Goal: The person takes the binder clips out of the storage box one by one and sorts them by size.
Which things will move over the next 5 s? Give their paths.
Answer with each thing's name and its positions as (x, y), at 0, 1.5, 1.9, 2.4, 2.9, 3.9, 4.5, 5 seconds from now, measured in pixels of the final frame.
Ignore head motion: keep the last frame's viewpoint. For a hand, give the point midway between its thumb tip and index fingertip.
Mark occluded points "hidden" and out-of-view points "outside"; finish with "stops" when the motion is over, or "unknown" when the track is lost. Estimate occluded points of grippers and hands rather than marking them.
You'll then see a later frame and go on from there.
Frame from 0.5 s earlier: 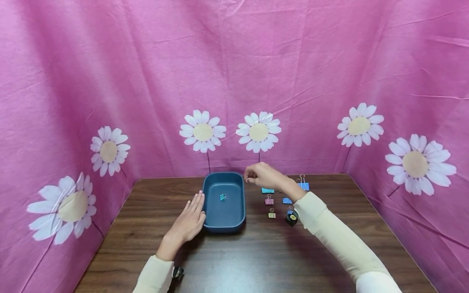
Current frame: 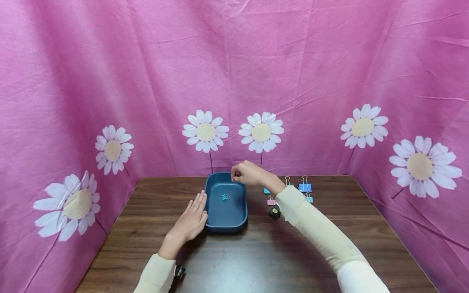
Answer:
small teal binder clip: (224, 197) hidden hidden hidden (222, 195) (226, 192) (231, 189) (237, 188)
right hand: (236, 181) (227, 202) (227, 202) (225, 198) (226, 196) (231, 191) (237, 187) (242, 186)

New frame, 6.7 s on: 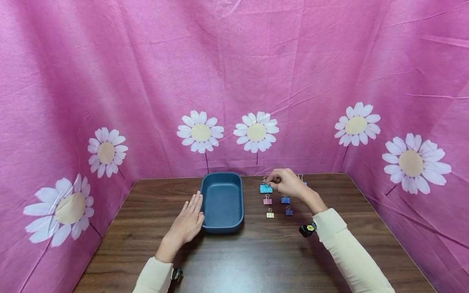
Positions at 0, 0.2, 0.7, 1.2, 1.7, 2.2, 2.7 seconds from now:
small teal binder clip: (267, 186) (273, 186) (291, 191) (301, 199) (306, 208) stops
right hand: (273, 185) (279, 186) (300, 190) (311, 200) (316, 208) stops

